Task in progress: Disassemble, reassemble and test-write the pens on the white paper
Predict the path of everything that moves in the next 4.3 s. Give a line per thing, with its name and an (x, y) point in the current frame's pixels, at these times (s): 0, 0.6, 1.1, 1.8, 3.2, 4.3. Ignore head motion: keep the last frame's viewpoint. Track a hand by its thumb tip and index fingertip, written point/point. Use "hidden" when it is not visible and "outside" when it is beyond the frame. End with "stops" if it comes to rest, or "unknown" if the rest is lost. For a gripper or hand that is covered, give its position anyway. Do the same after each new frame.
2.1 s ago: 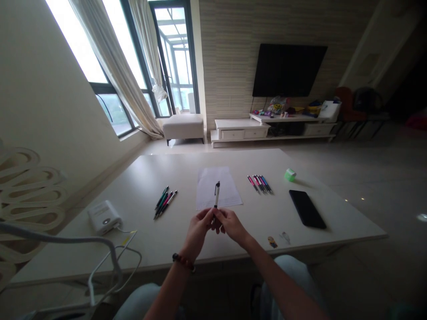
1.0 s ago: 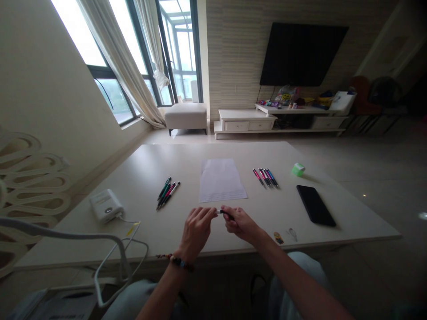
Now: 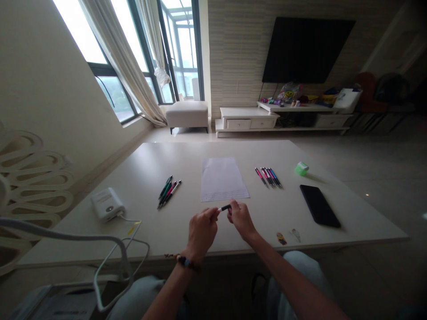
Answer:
white pen barrel: (219, 210) (215, 204) (215, 206) (217, 207) (229, 213) (225, 213)
black pen grip section: (225, 207) (220, 204) (221, 206) (225, 205) (242, 186) (229, 213)
left hand: (217, 212)/(221, 217) (214, 207)/(217, 204) (214, 209)/(218, 207) (216, 210)/(219, 208) (232, 211)/(236, 218) (230, 211)/(231, 218)
right hand: (228, 197)/(233, 212) (220, 204)/(220, 206) (221, 205)/(221, 205) (224, 207)/(225, 204) (243, 189)/(244, 177) (241, 196)/(242, 201)

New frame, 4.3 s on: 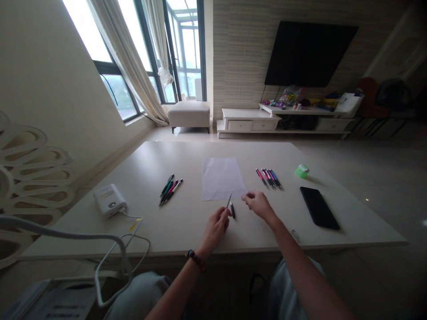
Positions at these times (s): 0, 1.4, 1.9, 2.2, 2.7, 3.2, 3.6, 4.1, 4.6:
white pen barrel: (225, 212) (214, 206) (218, 212) (218, 212) (218, 212) (219, 206) (221, 205) (220, 209) (217, 209)
thin pen refill: (229, 201) (241, 208) (241, 208) (241, 208) (241, 208) (242, 201) (241, 184) (230, 189) (224, 199)
left hand: (230, 210)/(232, 217) (219, 205)/(218, 208) (207, 196)/(207, 206) (188, 197)/(188, 210) (212, 206)/(208, 209) (218, 209)/(216, 212) (221, 210)/(220, 210) (222, 211)/(221, 210) unknown
right hand: (241, 196)/(242, 201) (247, 202)/(246, 205) (263, 206)/(263, 211) (277, 208)/(278, 216) (249, 211)/(251, 212) (240, 209)/(242, 209) (236, 192)/(235, 192) (227, 197)/(226, 196) (219, 204)/(218, 206)

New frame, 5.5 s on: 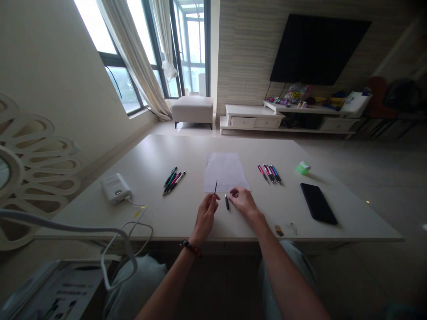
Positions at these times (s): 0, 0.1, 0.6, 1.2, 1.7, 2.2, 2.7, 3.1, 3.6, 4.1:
white pen barrel: (213, 199) (215, 199) (221, 202) (216, 199) (217, 202) (218, 201) (213, 201) (215, 202) (222, 203) (221, 209)
black pen grip section: (227, 203) (227, 203) (227, 203) (226, 204) (237, 182) (230, 187) (220, 198) (222, 199) (231, 201) (230, 208)
thin pen refill: (216, 188) (217, 189) (226, 192) (220, 191) (224, 196) (223, 195) hidden hidden hidden hidden
left hand: (217, 196)/(219, 201) (218, 197)/(220, 203) (222, 203)/(224, 206) (218, 200)/(220, 204) (220, 202)/(221, 204) (219, 201)/(222, 203) (218, 204)/(219, 200) (219, 205)/(220, 203) (228, 207)/(227, 204) (227, 213)/(227, 209)
right hand: (229, 197)/(229, 194) (229, 195)/(229, 192) (234, 183)/(234, 182) (225, 198)/(229, 200) (242, 180)/(240, 180) (233, 184)/(233, 185) (223, 196)/(223, 200) (227, 195)/(230, 207) (236, 196)/(239, 212) (236, 203)/(240, 220)

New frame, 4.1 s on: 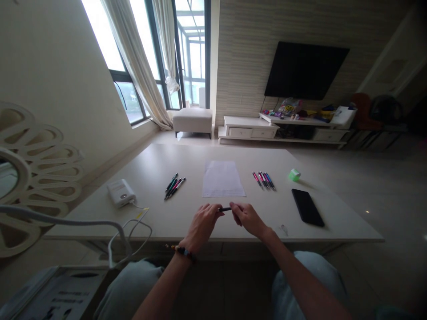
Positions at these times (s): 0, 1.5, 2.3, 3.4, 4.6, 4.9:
white pen barrel: (218, 210) (260, 178) (254, 176) hidden hidden (256, 172)
black pen grip section: (225, 209) (251, 183) (243, 182) hidden hidden (250, 183)
left hand: (224, 214)/(224, 210) (254, 212)/(248, 196) (254, 208)/(246, 195) stops
right hand: (231, 203)/(235, 219) (264, 170)/(265, 172) (244, 175)/(243, 180) unknown

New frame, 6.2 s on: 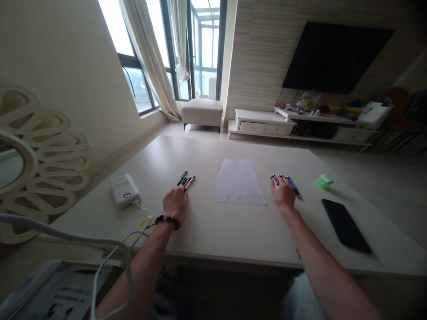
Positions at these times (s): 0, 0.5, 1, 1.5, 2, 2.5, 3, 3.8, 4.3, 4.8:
second white pen barrel: (189, 183) (229, 179) (241, 207) (246, 210) (240, 210) (237, 211) (238, 213) (238, 212) (247, 210) (243, 212)
second black pen grip section: (213, 194) (236, 197) (255, 211) (256, 211) (252, 209) (245, 211) (248, 213) (248, 212) (259, 201) (273, 199)
left hand: (188, 193)/(186, 193) (236, 191)/(235, 198) (242, 207)/(247, 200) (248, 215)/(250, 212) (248, 211)/(248, 219) (238, 212)/(241, 214) (239, 215)/(243, 216) (239, 214)/(242, 215) (251, 210)/(254, 216) (250, 209)/(250, 219)
right hand: (273, 182)/(273, 178) (251, 195)/(243, 205) (252, 214)/(252, 225) (255, 202)/(258, 220) (251, 206)/(255, 220) (245, 209)/(246, 217) (247, 212)/(246, 217) (249, 208)/(248, 212) (260, 201)/(260, 189) (270, 197)/(268, 189)

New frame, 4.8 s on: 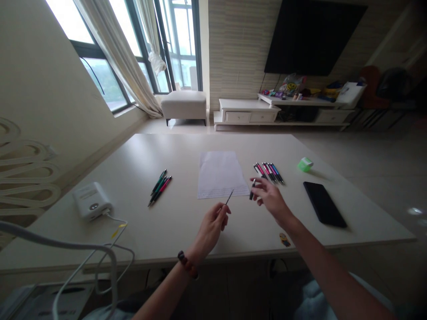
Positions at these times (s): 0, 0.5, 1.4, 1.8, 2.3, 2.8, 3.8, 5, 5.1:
second white pen barrel: (223, 209) (222, 209) (225, 213) (221, 213) (224, 213) (219, 205) (222, 209) (230, 206) (231, 206)
second black pen grip section: (252, 191) (235, 211) stops
second thin pen refill: (229, 198) (227, 199) (231, 202) (226, 201) (247, 194) (241, 206) (241, 206) (248, 179) (245, 183)
left hand: (229, 205)/(230, 215) (228, 206)/(229, 215) (230, 210)/(230, 221) (228, 208)/(228, 218) (232, 209)/(233, 210) (225, 200)/(224, 204) unknown
right hand: (251, 190)/(249, 181) (232, 196)/(230, 198) (237, 190)/(237, 194) (236, 200)/(239, 207) (243, 193)/(243, 196) (245, 198)/(246, 200) (246, 302)/(246, 300) (244, 185)/(242, 191) (241, 189)/(239, 195)

